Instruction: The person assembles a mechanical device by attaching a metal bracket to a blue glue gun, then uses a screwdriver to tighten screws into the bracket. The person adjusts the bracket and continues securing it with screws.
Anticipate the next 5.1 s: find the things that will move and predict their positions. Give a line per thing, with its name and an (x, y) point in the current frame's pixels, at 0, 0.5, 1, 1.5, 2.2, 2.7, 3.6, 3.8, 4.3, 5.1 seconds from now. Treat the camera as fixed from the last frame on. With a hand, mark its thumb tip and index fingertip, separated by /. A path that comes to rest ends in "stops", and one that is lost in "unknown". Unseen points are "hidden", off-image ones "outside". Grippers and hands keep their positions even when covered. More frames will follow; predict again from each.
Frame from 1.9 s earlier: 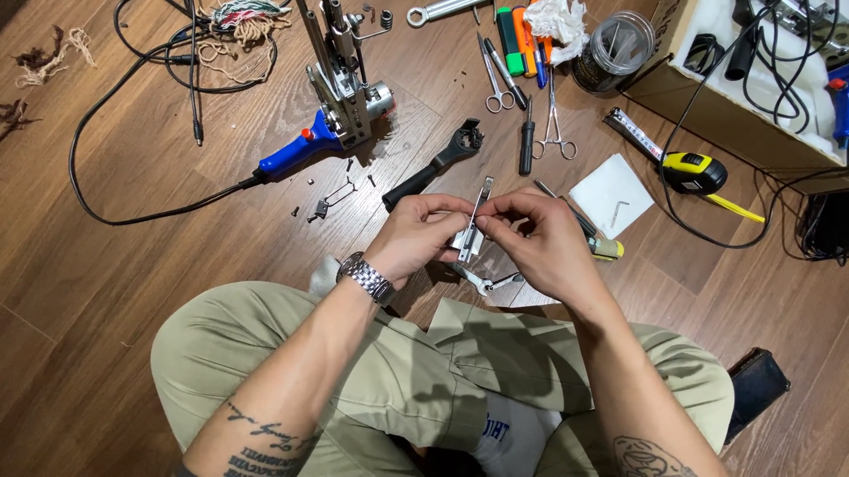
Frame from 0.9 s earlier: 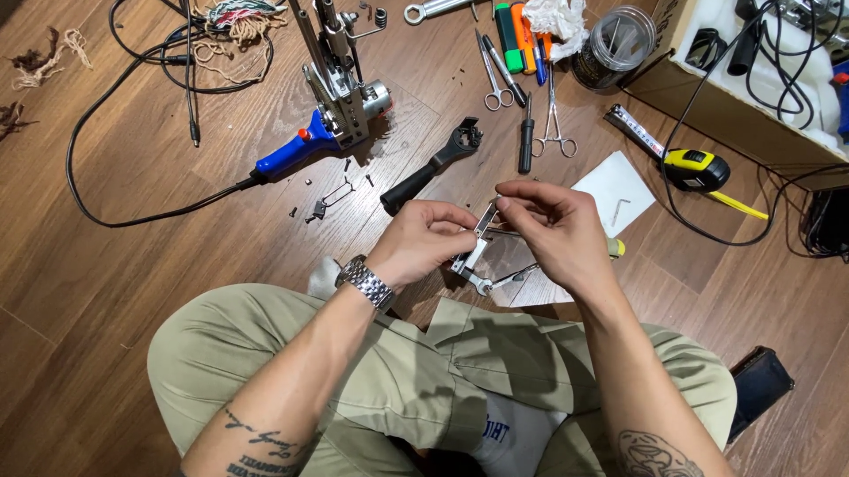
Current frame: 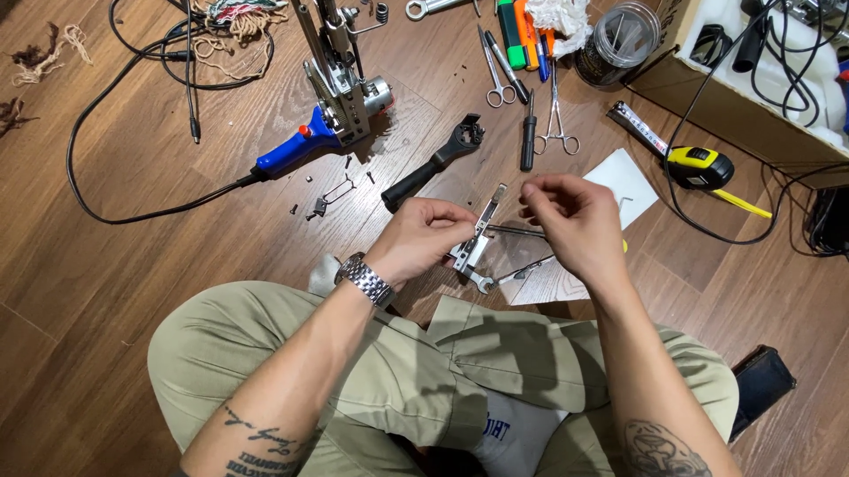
left hand: (476, 232)/(475, 225) (477, 232)/(479, 219) (476, 235)/(474, 214) (481, 241)/(483, 217) (482, 249)/(482, 228) stops
right hand: (520, 195)/(520, 184) (492, 241)/(490, 242) (491, 227)/(495, 213) (498, 231)/(496, 218) (494, 239)/(509, 210) (536, 210)/(531, 202) (538, 205)/(532, 200) (536, 222)/(523, 210) (504, 253)/(494, 245) (504, 255)/(488, 248)

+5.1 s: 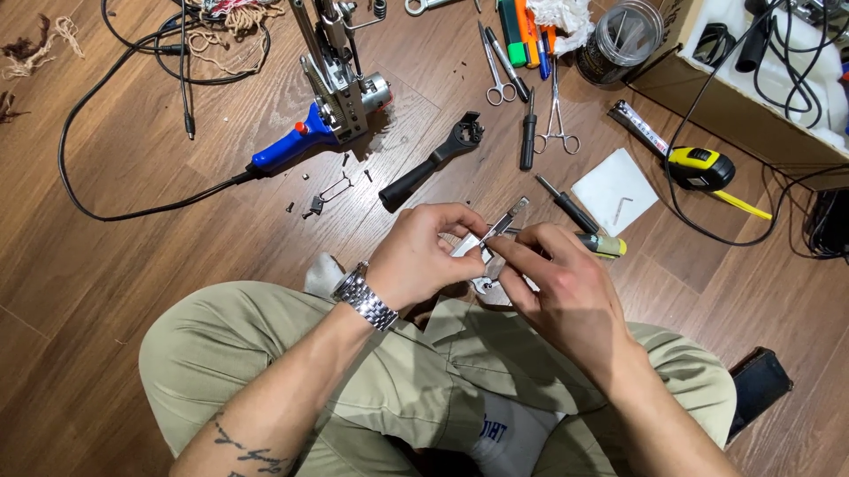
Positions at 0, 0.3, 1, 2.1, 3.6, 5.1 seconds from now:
left hand: (482, 255)/(484, 234) (481, 254)/(486, 235) (484, 256)/(493, 235) (487, 271)/(498, 247) (484, 260)/(485, 240) (475, 260)/(474, 247)
right hand: (505, 258)/(489, 251) (506, 258)/(490, 254) (515, 254)/(519, 233) (496, 259)/(503, 220) (501, 249)/(505, 230) (484, 256)/(484, 253)

